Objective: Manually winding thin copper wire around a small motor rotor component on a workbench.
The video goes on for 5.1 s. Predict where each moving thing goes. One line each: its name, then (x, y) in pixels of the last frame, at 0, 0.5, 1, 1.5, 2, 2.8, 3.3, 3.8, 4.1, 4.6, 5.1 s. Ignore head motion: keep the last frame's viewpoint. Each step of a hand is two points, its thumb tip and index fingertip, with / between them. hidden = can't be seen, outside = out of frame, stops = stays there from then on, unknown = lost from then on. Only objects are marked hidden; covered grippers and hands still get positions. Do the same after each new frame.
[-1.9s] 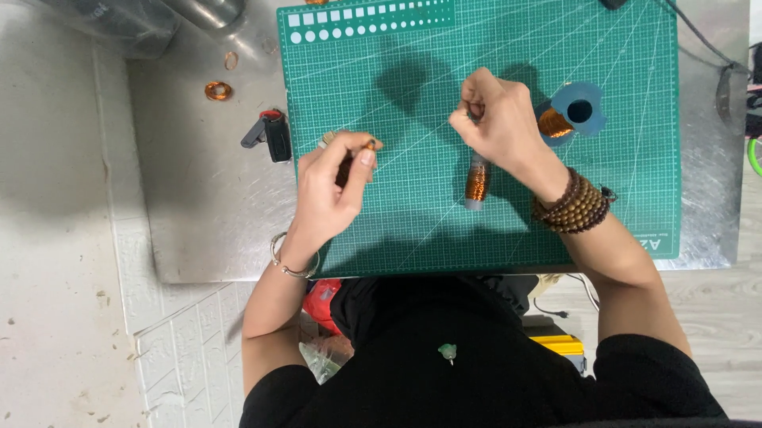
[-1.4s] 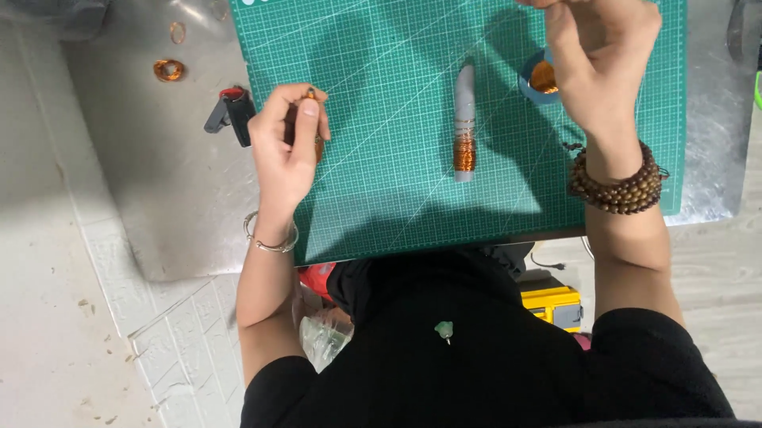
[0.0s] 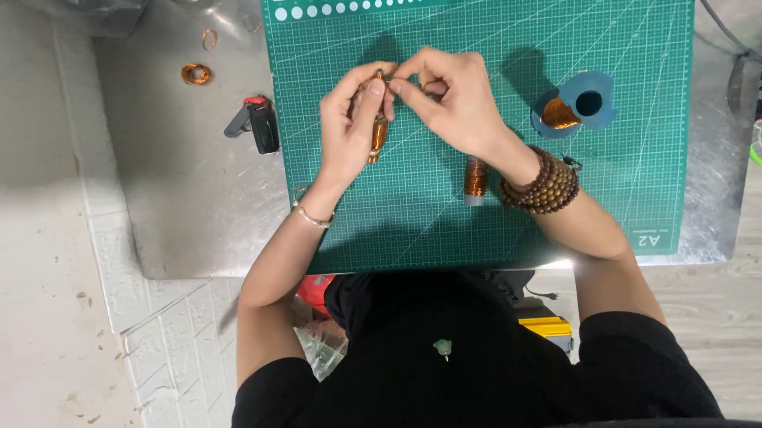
thin copper wire strand: (391, 81) (387, 87) (386, 90) (385, 98) (389, 92) (396, 88) (397, 88) (392, 85) stops
left hand: (381, 86)/(395, 71) (376, 91)/(393, 75) (375, 98)/(390, 82) (378, 102)/(391, 86) (377, 100)/(390, 85) (378, 99)/(386, 93) (377, 97)/(381, 88) (369, 92)/(384, 84) (376, 97)/(377, 83) (373, 96)/(384, 81) (373, 98)/(387, 81)
right hand: (390, 85)/(397, 89) (390, 88)/(397, 93) (391, 95)/(392, 95) (388, 102)/(383, 98) (387, 99)/(386, 102) (399, 90)/(399, 94) (401, 90)/(399, 90) (395, 86)/(397, 90) stops

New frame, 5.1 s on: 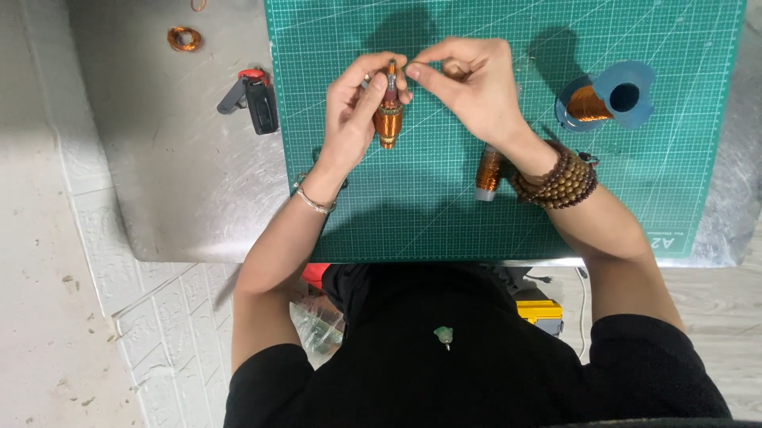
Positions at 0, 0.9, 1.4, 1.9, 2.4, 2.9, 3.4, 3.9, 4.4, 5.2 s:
thin copper wire strand: (406, 64) (408, 69) (410, 71) (405, 72) (404, 75) (402, 78) (401, 80) (402, 81) (402, 89) (405, 81)
left hand: (385, 81)/(401, 61) (390, 82)/(406, 59) (398, 87)/(411, 61) (390, 82)/(406, 67) (390, 82)/(406, 68) (390, 84)/(405, 67) (396, 91)/(389, 76) (401, 94)/(393, 77) stops
right hand: (409, 67)/(408, 71) (405, 74)/(405, 75) (404, 78)/(403, 79) (403, 78)/(403, 81) (403, 80)/(401, 81) (400, 85)/(398, 90) (400, 84)/(402, 90) (401, 85)/(403, 92) (403, 93)/(402, 96) (404, 86)/(401, 85)

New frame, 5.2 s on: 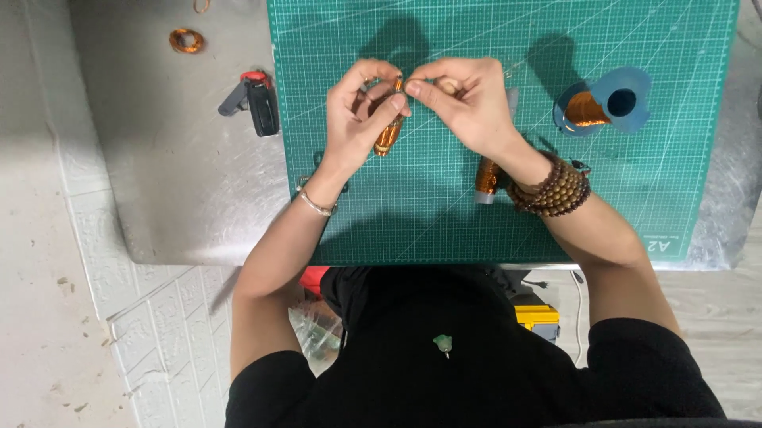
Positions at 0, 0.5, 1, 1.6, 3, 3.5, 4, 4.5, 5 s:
small copper-wound rotor: (391, 122) (392, 119) (393, 106) (388, 103) (388, 123) (387, 120) (386, 113) (377, 102) (372, 103)
thin copper wire strand: (408, 81) (413, 77) (416, 77) (414, 73) (410, 79) (410, 80) (407, 87) (403, 98) (411, 83)
left hand: (405, 97)/(400, 76) (399, 88)/(409, 73) (414, 96)/(415, 67) (402, 90)/(414, 67) (398, 89)/(400, 82) (396, 87)/(397, 78) (397, 85)/(392, 72) stops
right hand: (408, 86)/(404, 85) (409, 84)/(413, 82) (408, 86)/(413, 83) (409, 79)/(415, 84) (407, 82)/(410, 90) (410, 84)/(412, 90) (408, 93)/(412, 96) (404, 103)/(406, 104) (412, 84)/(415, 89)

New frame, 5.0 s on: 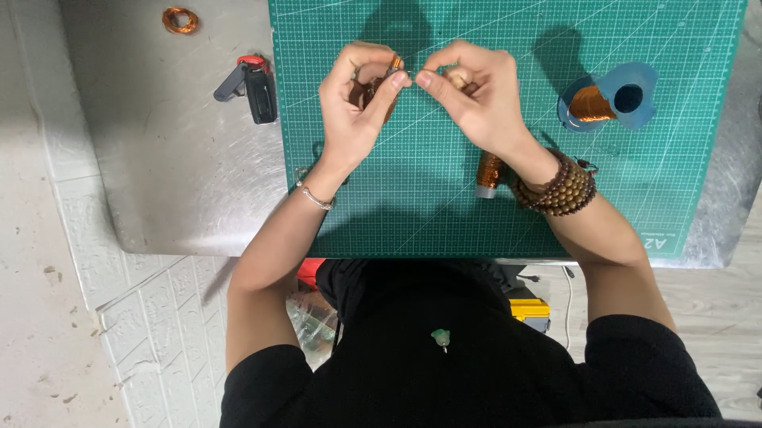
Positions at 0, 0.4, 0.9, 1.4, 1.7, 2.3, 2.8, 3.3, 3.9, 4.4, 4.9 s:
small copper-wound rotor: (376, 92) (381, 96) (389, 117) (386, 118) (383, 122) (384, 124) (387, 122) (390, 118) (392, 119) (391, 113) (389, 111)
thin copper wire strand: (417, 73) (417, 65) (414, 69) (413, 74) (408, 85) (406, 88) (410, 83) (412, 78) (414, 74) (415, 69) (413, 67)
left hand: (404, 75)/(393, 63) (401, 78)/(402, 59) (402, 81)/(408, 73) (398, 86)/(407, 76) (391, 95)/(401, 89) (386, 103)/(401, 94) (393, 94)/(407, 87) (396, 85)/(410, 79) (404, 84)/(416, 74) (408, 79)/(418, 58) (401, 73)/(418, 62)
right hand: (418, 74)/(421, 78) (417, 69)/(421, 73) (414, 76)/(414, 77) (414, 79)/(414, 79) (411, 86)/(410, 85) (412, 89)/(407, 86) (414, 84)/(409, 81) (417, 79)/(413, 75) (416, 77)/(416, 77) stops

